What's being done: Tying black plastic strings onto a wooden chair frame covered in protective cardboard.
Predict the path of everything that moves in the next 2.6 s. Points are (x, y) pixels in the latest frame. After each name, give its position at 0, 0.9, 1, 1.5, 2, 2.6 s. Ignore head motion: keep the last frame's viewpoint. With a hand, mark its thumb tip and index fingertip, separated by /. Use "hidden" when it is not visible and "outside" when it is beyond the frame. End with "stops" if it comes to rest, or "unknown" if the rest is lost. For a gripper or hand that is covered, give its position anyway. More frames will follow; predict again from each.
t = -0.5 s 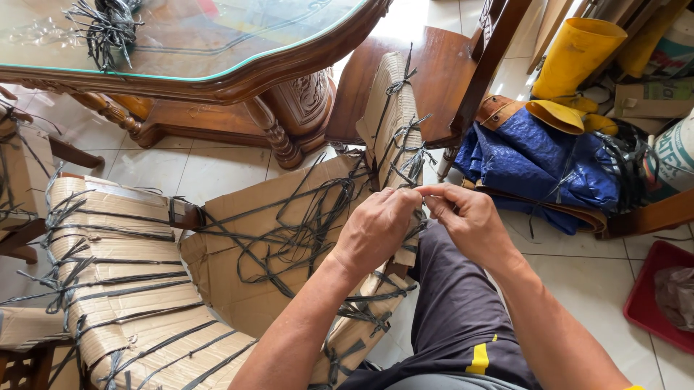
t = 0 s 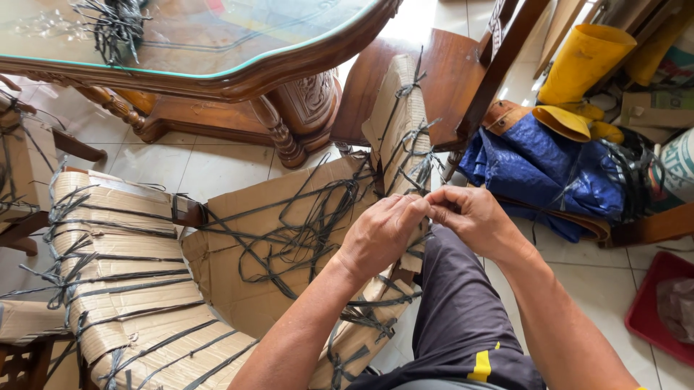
black plastic string: (426, 205) (426, 214) (427, 213) (428, 215) (419, 219) (419, 219)
left hand: (413, 209)/(430, 205) (414, 212)/(421, 203) (413, 214)/(420, 202) (413, 220)/(412, 190) (394, 211)/(402, 184) (385, 204)/(390, 179)
right hand: (425, 212)/(422, 210) (440, 222)/(442, 218) (440, 222)/(443, 218) (448, 222)/(446, 217) (470, 224)/(458, 218) (476, 221)/(463, 215)

